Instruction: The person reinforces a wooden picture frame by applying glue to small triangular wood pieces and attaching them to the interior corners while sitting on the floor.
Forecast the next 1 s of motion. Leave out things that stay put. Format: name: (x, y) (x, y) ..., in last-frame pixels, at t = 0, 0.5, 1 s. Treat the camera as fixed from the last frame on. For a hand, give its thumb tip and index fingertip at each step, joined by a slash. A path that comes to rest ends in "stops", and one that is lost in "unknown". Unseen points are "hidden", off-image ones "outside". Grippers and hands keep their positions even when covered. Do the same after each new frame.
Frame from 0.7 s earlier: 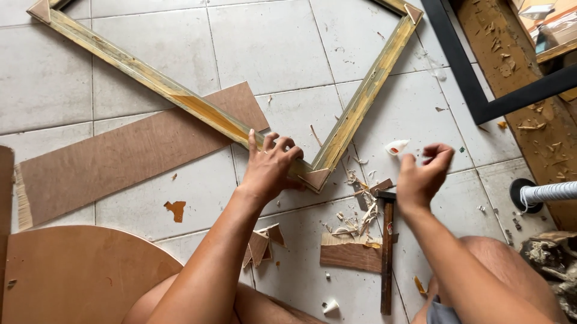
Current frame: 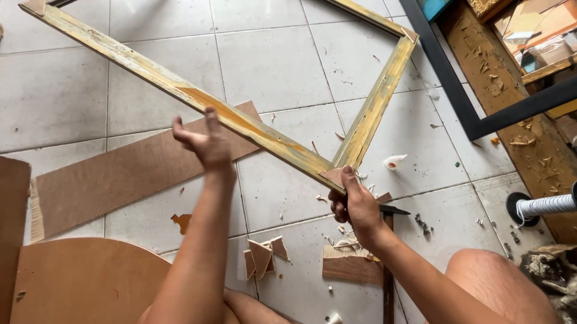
yellowish wooden picture frame: (185, 94) (181, 103) (247, 141)
left hand: (212, 107)/(179, 116) (204, 97)/(234, 100) (252, 119)/(258, 114)
right hand: (349, 165)/(329, 199) (389, 133)/(368, 165) (338, 124)/(329, 129)

